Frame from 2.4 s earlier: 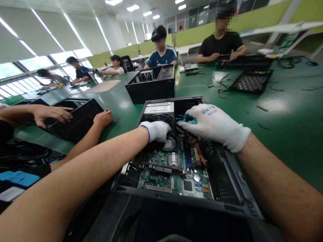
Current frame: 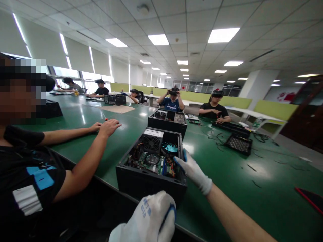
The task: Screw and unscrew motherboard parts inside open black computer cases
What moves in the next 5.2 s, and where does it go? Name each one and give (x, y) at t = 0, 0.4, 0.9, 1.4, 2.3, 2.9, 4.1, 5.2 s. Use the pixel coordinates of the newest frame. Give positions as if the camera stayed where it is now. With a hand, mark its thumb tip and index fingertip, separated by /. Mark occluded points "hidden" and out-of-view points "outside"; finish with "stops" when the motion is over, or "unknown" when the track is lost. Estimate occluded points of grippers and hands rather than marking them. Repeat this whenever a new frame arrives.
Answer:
black computer case with green motherboard: (153, 163) (122, 147) (102, 134) stops
black computer case with blue motherboard: (168, 122) (168, 122) (168, 122) (167, 124) (177, 142) (204, 175) (209, 184) (206, 185)
left hand: (168, 214)/(177, 204) (162, 188)/(165, 186) (161, 184)/(163, 185) unknown
right hand: (176, 156)/(177, 148) (142, 142)/(147, 137) (166, 145)/(171, 136) (170, 127)/(174, 122) (187, 148)/(187, 145) (227, 214)/(227, 210) outside/(239, 230) (183, 172)/(184, 161)

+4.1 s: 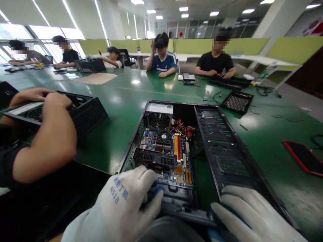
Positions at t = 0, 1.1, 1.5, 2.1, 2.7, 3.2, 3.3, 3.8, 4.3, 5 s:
black CPU cooler fan: (164, 138) (165, 139) (165, 138) (166, 136) (180, 123) (181, 121) (180, 121) (182, 120) stops
left hand: (158, 188)/(155, 188) (158, 187)/(153, 185) (159, 186)/(153, 187) (158, 186)/(156, 184) (158, 186)/(155, 184) (161, 185)/(157, 183) (165, 178)/(161, 174) (169, 141)/(170, 135) (170, 147)/(170, 140) (167, 147)/(168, 141)
right hand: (214, 226)/(210, 210) (164, 146)/(168, 133) (165, 147)/(168, 133) (165, 144)/(170, 132) (180, 128)/(184, 119) (177, 123)/(182, 118) (176, 121)/(182, 117) stops

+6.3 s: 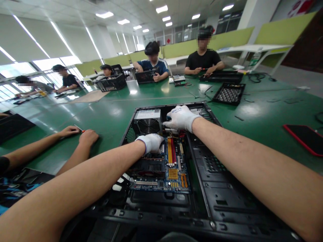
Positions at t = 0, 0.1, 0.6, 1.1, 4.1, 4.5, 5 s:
black computer case with dark motherboard: (145, 77) (145, 77) (145, 77) (145, 77) (136, 106) (135, 128) (140, 179)
left hand: (160, 153)/(161, 145) (160, 153)/(162, 144) (161, 153)/(162, 145) (161, 155)/(163, 144) (126, 198)/(130, 191) (125, 189)/(129, 179) (153, 203)/(145, 187)
right hand: (163, 124)/(169, 120) (163, 124)/(169, 120) (163, 123)/(169, 120) (162, 124)/(169, 120) (145, 110)/(147, 104) (154, 135)/(160, 129) (198, 201)/(197, 191)

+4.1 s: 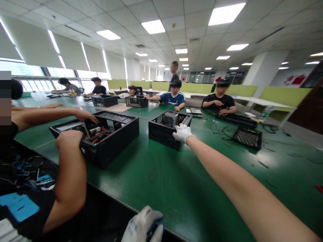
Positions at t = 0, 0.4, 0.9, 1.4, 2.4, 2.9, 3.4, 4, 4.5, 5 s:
black computer case with dark motherboard: (170, 128) (180, 150) (220, 195) (231, 214) (232, 215) (229, 214) stops
round CPU cooler with blue rim: hidden hidden (199, 173) (199, 173) (194, 180) (209, 180) (217, 169) (217, 171) (226, 173) hidden
left hand: (159, 224)/(162, 217) (170, 211)/(172, 201) (215, 236)/(200, 215) outside outside outside outside outside outside (208, 192)/(208, 183)
right hand: (174, 133)/(176, 128) (191, 161)/(195, 156) outside/(255, 236) outside (201, 191)/(200, 186) (211, 190)/(208, 186) (220, 179)/(217, 175) (220, 182)/(215, 176) (218, 175)/(221, 175) (223, 175)/(220, 173)

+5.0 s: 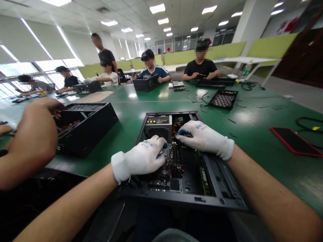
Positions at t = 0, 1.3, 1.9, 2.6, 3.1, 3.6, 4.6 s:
left hand: (163, 154)/(165, 147) (168, 149)/(167, 143) (164, 151)/(164, 148) (165, 152)/(164, 148) (164, 156)/(164, 151) (164, 155)/(167, 145) (163, 153)/(164, 147)

